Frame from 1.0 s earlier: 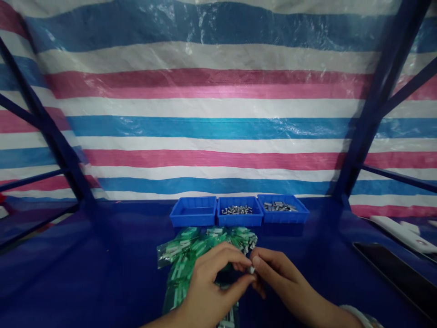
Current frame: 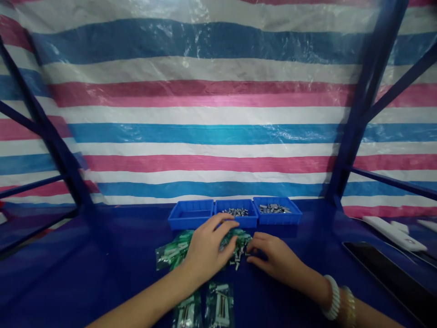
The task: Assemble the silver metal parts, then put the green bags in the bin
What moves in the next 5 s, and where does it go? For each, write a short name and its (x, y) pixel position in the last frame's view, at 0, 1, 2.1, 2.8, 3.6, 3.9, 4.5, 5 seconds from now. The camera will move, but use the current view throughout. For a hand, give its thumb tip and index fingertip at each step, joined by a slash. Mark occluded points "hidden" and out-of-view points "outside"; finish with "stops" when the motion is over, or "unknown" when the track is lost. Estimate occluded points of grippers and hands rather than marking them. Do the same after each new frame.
small silver metal fastener: hidden hidden hidden (241, 255) (245, 261) (244, 258) (244, 235) hidden
left hand: (233, 236)/(241, 227) (245, 262)/(245, 269) (223, 232)/(234, 227) (239, 266)/(240, 255) (242, 270)/(240, 260) (243, 267)/(244, 259) (242, 234)/(246, 233) (228, 239)/(238, 230)
right hand: (251, 257)/(249, 257) (247, 274)/(244, 269) (251, 265)/(237, 262) (245, 258)/(243, 258) (246, 265)/(248, 268) (243, 255)/(240, 272) (250, 240)/(251, 261) (255, 249)/(245, 251)

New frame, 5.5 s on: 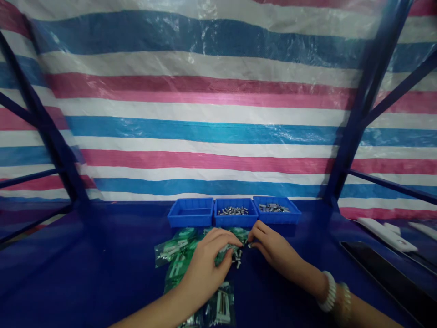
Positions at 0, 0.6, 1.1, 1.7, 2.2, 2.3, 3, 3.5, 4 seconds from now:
small silver metal fastener: (249, 244) (249, 260) (247, 260) hidden hidden hidden hidden hidden hidden
small silver metal fastener: hidden hidden hidden hidden hidden hidden (248, 243) (252, 247) (250, 267)
left hand: (230, 247)/(244, 249) (249, 261)/(246, 254) (247, 265)/(250, 256) (234, 209)/(238, 204) (227, 241)/(235, 239) (228, 243)/(236, 242) (229, 246)/(238, 246) (241, 258)/(243, 253) (248, 263)/(245, 267)
right hand: (256, 243)/(248, 245) (253, 260)/(253, 258) (247, 250)/(239, 263) (261, 219)/(259, 230) (257, 245)/(248, 242) (256, 245)/(251, 242) (255, 242)/(247, 245) (250, 251)/(252, 247) (245, 279)/(247, 267)

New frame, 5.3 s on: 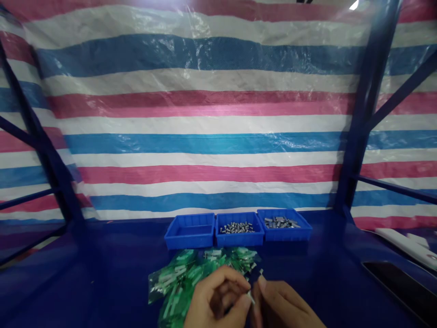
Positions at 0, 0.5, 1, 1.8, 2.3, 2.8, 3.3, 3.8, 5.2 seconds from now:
left hand: (245, 292)/(247, 291) (235, 233)/(244, 224) (245, 261)/(255, 251) (257, 298)/(248, 286) (257, 298)/(252, 281) (240, 229)/(244, 227) (229, 272)/(239, 270) (251, 316)/(247, 294) (231, 238)/(237, 234)
right hand: (261, 269)/(257, 318) (260, 264)/(261, 272) (263, 271)/(255, 273) (257, 300)/(253, 289) (256, 270)/(256, 299) (262, 254)/(258, 282) (250, 298)/(239, 307) (252, 305)/(250, 303) (254, 274)/(251, 283)

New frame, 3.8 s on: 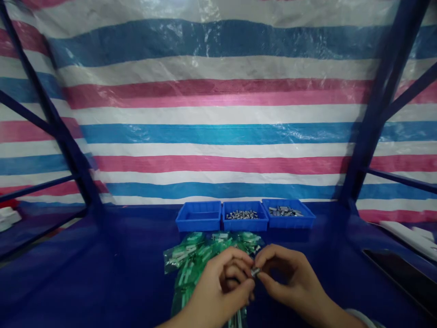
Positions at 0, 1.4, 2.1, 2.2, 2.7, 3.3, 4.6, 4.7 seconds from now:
left hand: (256, 284)/(252, 267) (238, 222)/(243, 218) (235, 248)/(243, 248) (239, 253)/(248, 253) (251, 274)/(258, 258) (255, 275)/(261, 266) (236, 248)/(243, 239) (237, 250)/(244, 242)
right hand: (256, 276)/(255, 274) (258, 253)/(256, 260) (256, 266)/(250, 268) (256, 266)/(252, 269) (261, 267)/(263, 258) (258, 259)/(258, 260) (256, 261)/(254, 263) (255, 259)/(254, 261)

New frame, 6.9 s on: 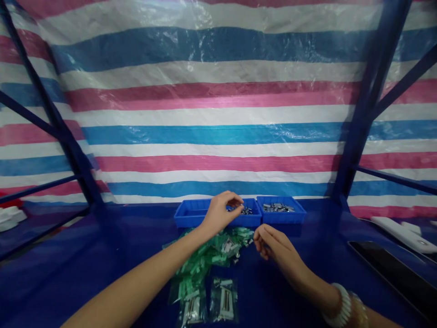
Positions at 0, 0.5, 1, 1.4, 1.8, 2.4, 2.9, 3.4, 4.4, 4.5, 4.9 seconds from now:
left hand: (243, 210)/(244, 208) (225, 235)/(231, 235) (230, 244)/(237, 246) (248, 260)/(244, 251) (246, 251)/(242, 252) (246, 260)/(248, 255) (238, 207)/(241, 205) (233, 245)/(240, 246) (247, 260)/(249, 245) (246, 260)/(249, 251) (245, 258)/(249, 253)
right hand: (256, 228)/(254, 243) (242, 265)/(231, 269) (249, 264)/(237, 259) (250, 258)/(245, 249) (250, 258)/(245, 257) (245, 247)/(245, 266) (259, 225)/(256, 241) (257, 245)/(248, 246) (254, 251)/(250, 250) (253, 256)/(249, 255) (251, 255)/(249, 253)

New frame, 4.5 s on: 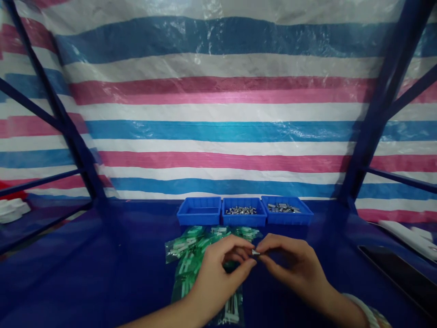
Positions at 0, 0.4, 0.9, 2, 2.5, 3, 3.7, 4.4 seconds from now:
left hand: (253, 261)/(256, 252) (252, 259)/(257, 254) (252, 262)/(259, 262) (236, 249)/(247, 245) (255, 259)/(253, 251) (255, 259)/(249, 256) (253, 264)/(253, 259) (232, 214)/(237, 209)
right hand: (261, 257)/(256, 256) (258, 256)/(257, 254) (254, 253)/(248, 265) (260, 253)/(252, 257) (254, 257)/(253, 252) (255, 260)/(249, 256) (250, 251)/(248, 270) (258, 247)/(248, 242)

